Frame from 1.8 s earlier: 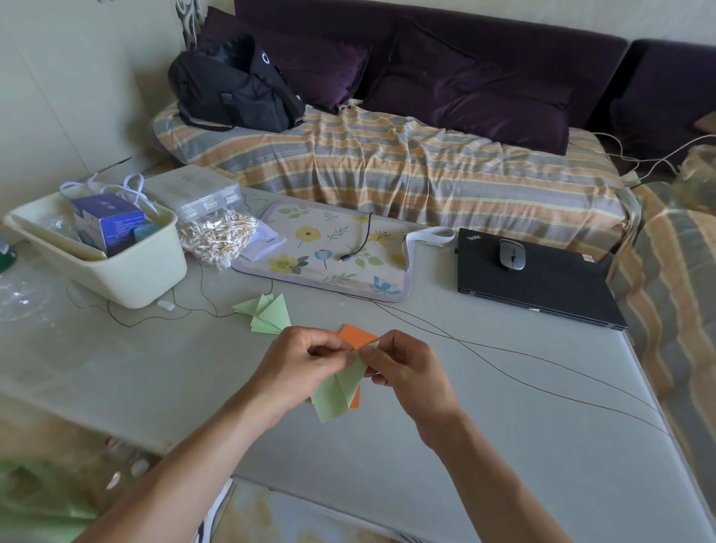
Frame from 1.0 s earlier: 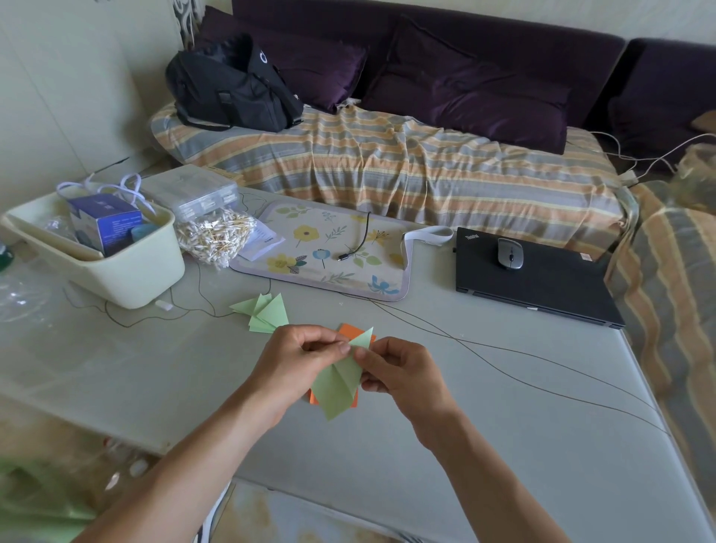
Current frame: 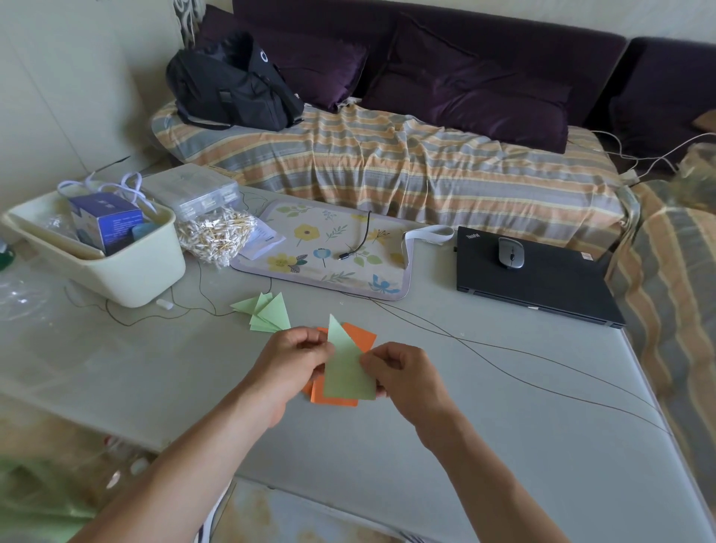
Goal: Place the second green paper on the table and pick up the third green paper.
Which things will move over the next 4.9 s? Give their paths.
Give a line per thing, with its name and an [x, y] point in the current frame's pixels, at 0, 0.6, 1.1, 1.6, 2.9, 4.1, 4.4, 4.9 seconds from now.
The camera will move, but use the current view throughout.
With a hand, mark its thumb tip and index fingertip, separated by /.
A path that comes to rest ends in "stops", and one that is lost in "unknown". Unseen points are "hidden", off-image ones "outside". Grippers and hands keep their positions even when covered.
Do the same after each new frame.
light green paper: [347, 367] [355, 400] [350, 364] [345, 365] [357, 388] [356, 375] [357, 377] [357, 384]
left hand: [331, 349]/[333, 347] [347, 390]/[346, 385] [336, 357]/[340, 359] [323, 336]/[335, 346] [345, 352]/[352, 358] [348, 360]/[343, 354] [351, 357]/[348, 356] [345, 350]/[354, 363]
right hand: [365, 359]/[363, 369] [359, 370]/[362, 368] [356, 377]/[360, 377] [367, 365]/[348, 349] [358, 356]/[361, 371] [365, 357]/[364, 366] [365, 357]/[364, 367] [359, 358]/[360, 361]

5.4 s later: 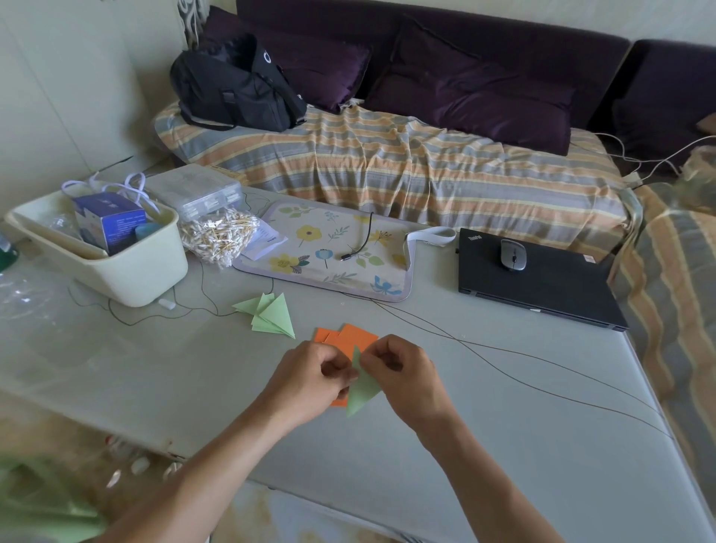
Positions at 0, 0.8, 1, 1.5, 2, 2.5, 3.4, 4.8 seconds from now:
light green paper: [361, 387] [346, 383] [347, 377] [351, 377] [354, 375] [353, 385] stops
left hand: [354, 373]/[351, 383] [346, 365]/[347, 373] [342, 359]/[343, 368] [346, 374]/[346, 369] [358, 370]/[347, 366] [345, 360]/[347, 363] [345, 363]/[347, 372] [336, 363]/[346, 363]
right hand: [367, 360]/[368, 367] [361, 368]/[360, 374] [374, 364]/[369, 372] [375, 363]/[370, 366] [364, 358]/[370, 349] [368, 362]/[368, 366] [367, 367]/[365, 369] [361, 362]/[356, 364]

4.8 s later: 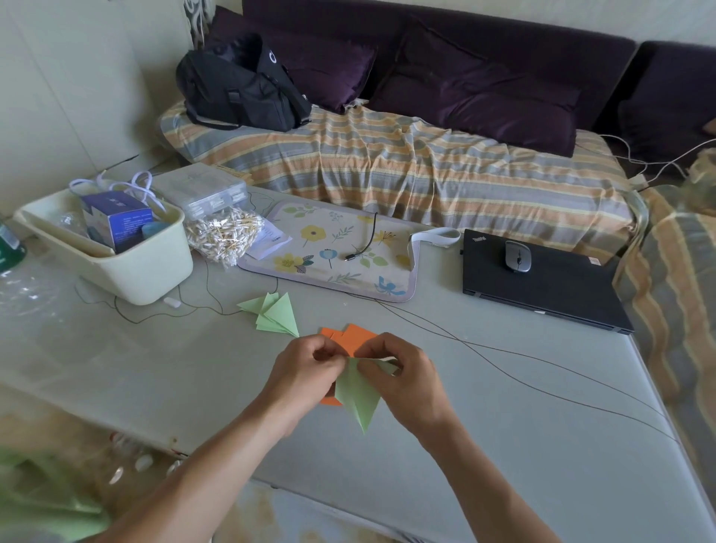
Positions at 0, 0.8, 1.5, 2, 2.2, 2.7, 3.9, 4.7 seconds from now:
light green paper: [357, 390] [361, 391] [358, 381] [364, 394] [366, 398] [369, 400] [366, 390] [358, 380]
left hand: [340, 363]/[351, 363] [350, 367]/[351, 359] [349, 360]/[343, 359] [354, 361]/[350, 367] [348, 363]/[349, 368] [347, 362]/[355, 371] [343, 355]/[351, 364] [340, 346]/[342, 357]
right hand: [365, 363]/[361, 364] [363, 356]/[360, 366] [376, 365]/[370, 377] [363, 363]/[366, 374] [370, 369]/[366, 376] [368, 366]/[367, 373] [372, 362]/[370, 371] [378, 359]/[375, 371]

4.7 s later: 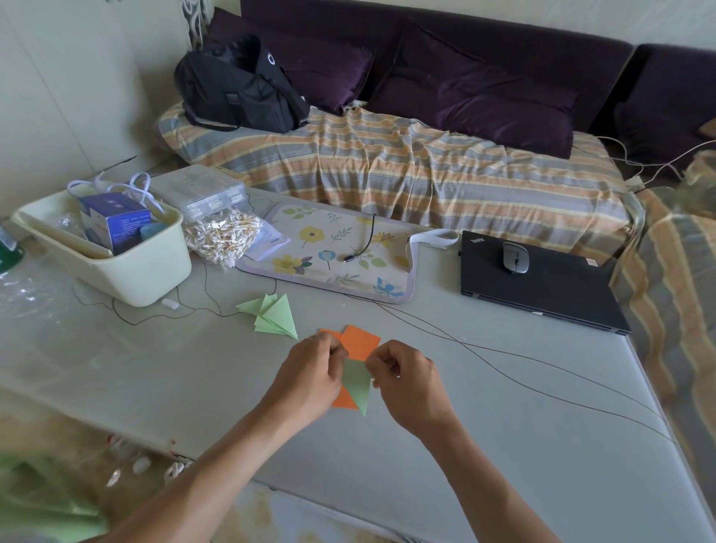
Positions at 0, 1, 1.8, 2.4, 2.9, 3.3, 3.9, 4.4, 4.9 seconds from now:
left hand: [338, 347]/[341, 359] [339, 348]/[348, 359] [348, 362]/[351, 369] [341, 358]/[351, 364] [344, 359]/[352, 365] stops
right hand: [376, 360]/[373, 372] [357, 370]/[355, 370] [365, 366]/[364, 371] stops

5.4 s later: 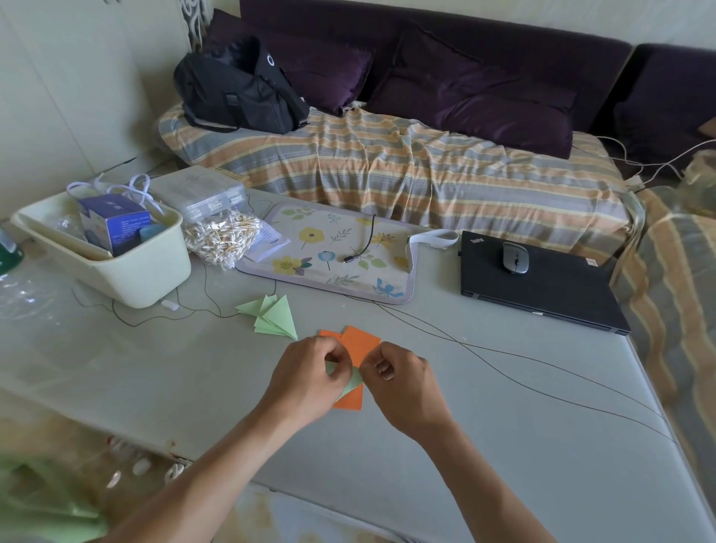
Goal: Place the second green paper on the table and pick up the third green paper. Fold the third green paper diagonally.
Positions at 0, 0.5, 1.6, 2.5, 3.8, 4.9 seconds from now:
light green paper: [350, 380] [348, 373] [348, 378] [356, 379] [351, 380] [288, 324]
orange paper sheet: [357, 347] [357, 347] [357, 347] [357, 347] [357, 347] [326, 362]
left hand: [343, 359]/[348, 370] [338, 355]/[343, 363] [345, 362]/[348, 371] [337, 358]/[339, 366] [327, 354]/[330, 363] [256, 358]/[265, 360]
right hand: [370, 364]/[369, 372] [376, 362]/[372, 372] [369, 369]/[367, 373] [375, 364]/[373, 370] [382, 374]/[376, 379] [328, 359]/[334, 334]

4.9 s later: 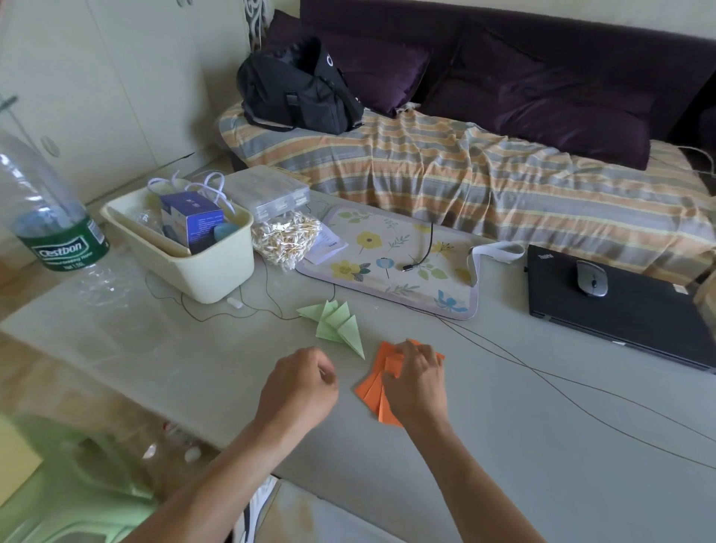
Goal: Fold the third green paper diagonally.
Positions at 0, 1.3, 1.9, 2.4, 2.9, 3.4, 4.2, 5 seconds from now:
orange paper sheet: [399, 381] [394, 381] [420, 392] [445, 392] [440, 405] [433, 404] [432, 403] [445, 410]
left hand: [324, 368]/[332, 370] [366, 370]/[360, 374] [385, 374]/[396, 384] [417, 346]/[427, 372] [427, 378]/[428, 383] [426, 384]/[426, 396] [432, 378]/[446, 374] [433, 384]/[439, 384]
right hand: [392, 373]/[396, 347] [405, 364]/[410, 366] [446, 382]/[443, 376] [466, 391]/[461, 387] [453, 383]/[458, 374] [448, 392]/[449, 396] [454, 383]/[457, 391] [449, 375]/[444, 388]

